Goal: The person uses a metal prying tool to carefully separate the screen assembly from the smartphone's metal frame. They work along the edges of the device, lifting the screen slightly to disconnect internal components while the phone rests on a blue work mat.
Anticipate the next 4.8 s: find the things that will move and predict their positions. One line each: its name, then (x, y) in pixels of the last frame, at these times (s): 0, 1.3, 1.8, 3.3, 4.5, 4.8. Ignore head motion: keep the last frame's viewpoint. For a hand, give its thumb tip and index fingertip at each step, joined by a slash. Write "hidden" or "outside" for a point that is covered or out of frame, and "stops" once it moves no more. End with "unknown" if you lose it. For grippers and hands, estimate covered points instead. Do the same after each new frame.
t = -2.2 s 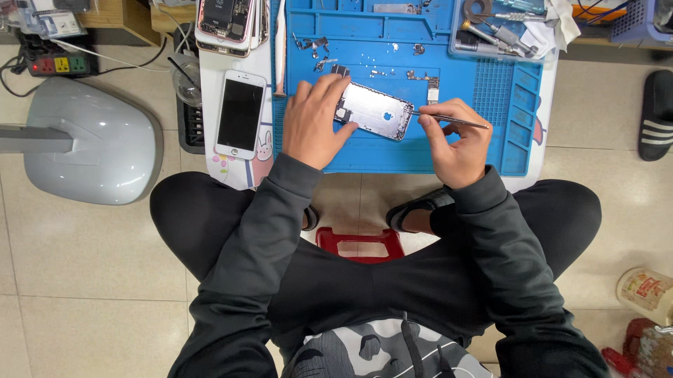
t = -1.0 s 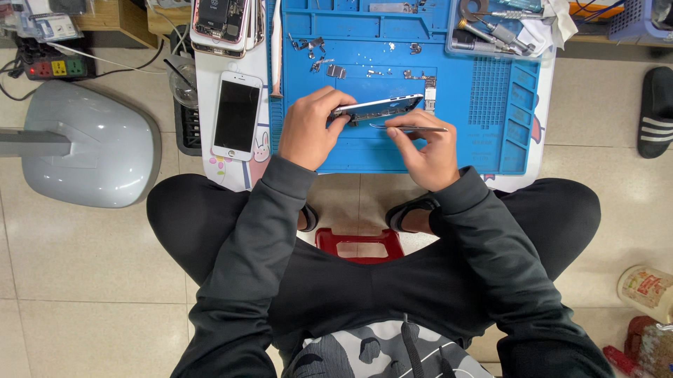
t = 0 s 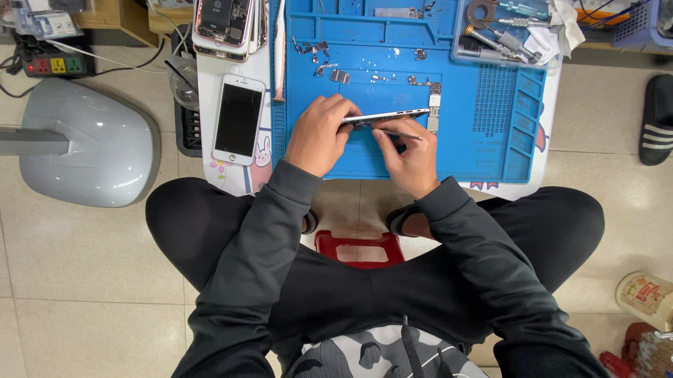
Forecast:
metal tweezers (prying tool): (395, 132) (394, 135) (397, 138) (402, 136) (399, 147) (398, 147)
left hand: (348, 123)/(354, 119) (347, 124)/(355, 118) (339, 127)/(357, 111) (354, 133)/(364, 100) stops
right hand: (375, 127)/(373, 126) (375, 129)/(371, 126) (381, 133)/(376, 133) (381, 139)/(378, 145) (385, 146)/(379, 142) (383, 146)/(378, 143)

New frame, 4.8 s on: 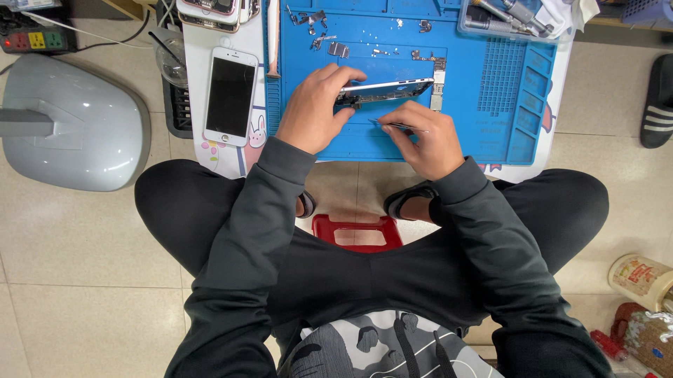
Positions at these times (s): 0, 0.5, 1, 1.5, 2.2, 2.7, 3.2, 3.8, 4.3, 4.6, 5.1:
metal tweezers (prying tool): (401, 127) (406, 116) (403, 108) (403, 106) (403, 107) (397, 114) (393, 113) (403, 114) (407, 114) (404, 114) (410, 113)
left hand: (354, 111)/(363, 81) (347, 107)/(363, 83) (346, 103)/(355, 92) stops
right hand: (385, 126)/(379, 123) (384, 117)/(379, 118) (383, 104)/(376, 104) (382, 102)/(377, 103) (382, 104)/(377, 105) (379, 109)/(373, 107) (375, 109)/(370, 106) (386, 109)/(379, 107) stops

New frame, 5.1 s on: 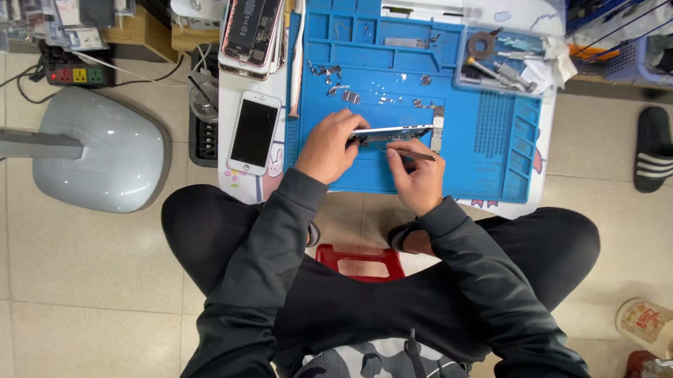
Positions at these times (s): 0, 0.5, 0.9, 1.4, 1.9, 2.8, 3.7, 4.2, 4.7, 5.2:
metal tweezers (prying tool): (409, 153) (405, 155) (405, 155) (409, 152) (407, 160) (409, 153) (416, 148) (414, 152) (414, 150) (454, 157)
left hand: (353, 144)/(362, 132) (353, 143)/(361, 133) (353, 140)/(363, 127) (354, 140)/(363, 128) (362, 140)/(366, 130) (373, 142)/(371, 129) (376, 142)/(370, 126) (372, 141)/(372, 126) (372, 142)/(372, 128) (379, 138)/(372, 123)
right hand: (392, 150)/(386, 147) (390, 150)/(386, 146) (391, 152)/(384, 149) (395, 151)/(389, 149) (394, 154)/(387, 152) (395, 150)/(390, 149) (403, 147)/(397, 145) (400, 149)/(395, 145) (399, 150)/(396, 149) (434, 156)/(431, 151)

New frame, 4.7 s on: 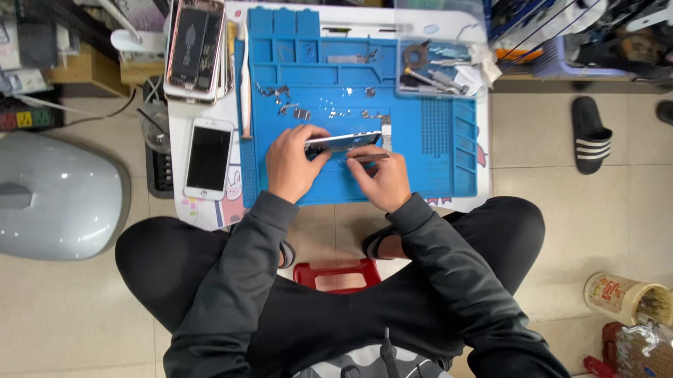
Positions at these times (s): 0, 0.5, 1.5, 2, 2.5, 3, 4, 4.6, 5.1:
metal tweezers (prying tool): (367, 158) (401, 159) (440, 170) (373, 179) (374, 172) (377, 173) (368, 173) (386, 156) (379, 151)
right hand: (353, 159)/(350, 158) (382, 160)/(379, 156) (422, 166)/(406, 167) (363, 175)/(359, 173) (362, 171)/(361, 170) (367, 176)/(366, 173) (360, 173)/(357, 169) (368, 157)/(364, 155) (362, 150)/(360, 150)

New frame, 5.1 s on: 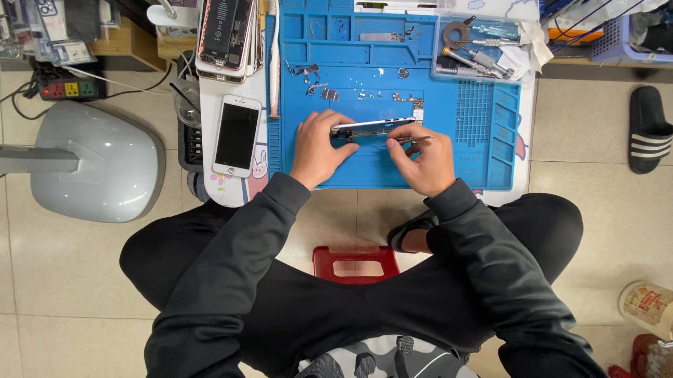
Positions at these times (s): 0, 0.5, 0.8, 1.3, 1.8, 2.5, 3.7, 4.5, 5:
metal tweezers (prying tool): (410, 140) (394, 147) (389, 150) stops
right hand: (392, 138)/(389, 137) (378, 144)/(375, 142) (374, 144)/(371, 143) (373, 145)/(369, 145) (373, 144)/(368, 145) (371, 148)/(367, 147) stops

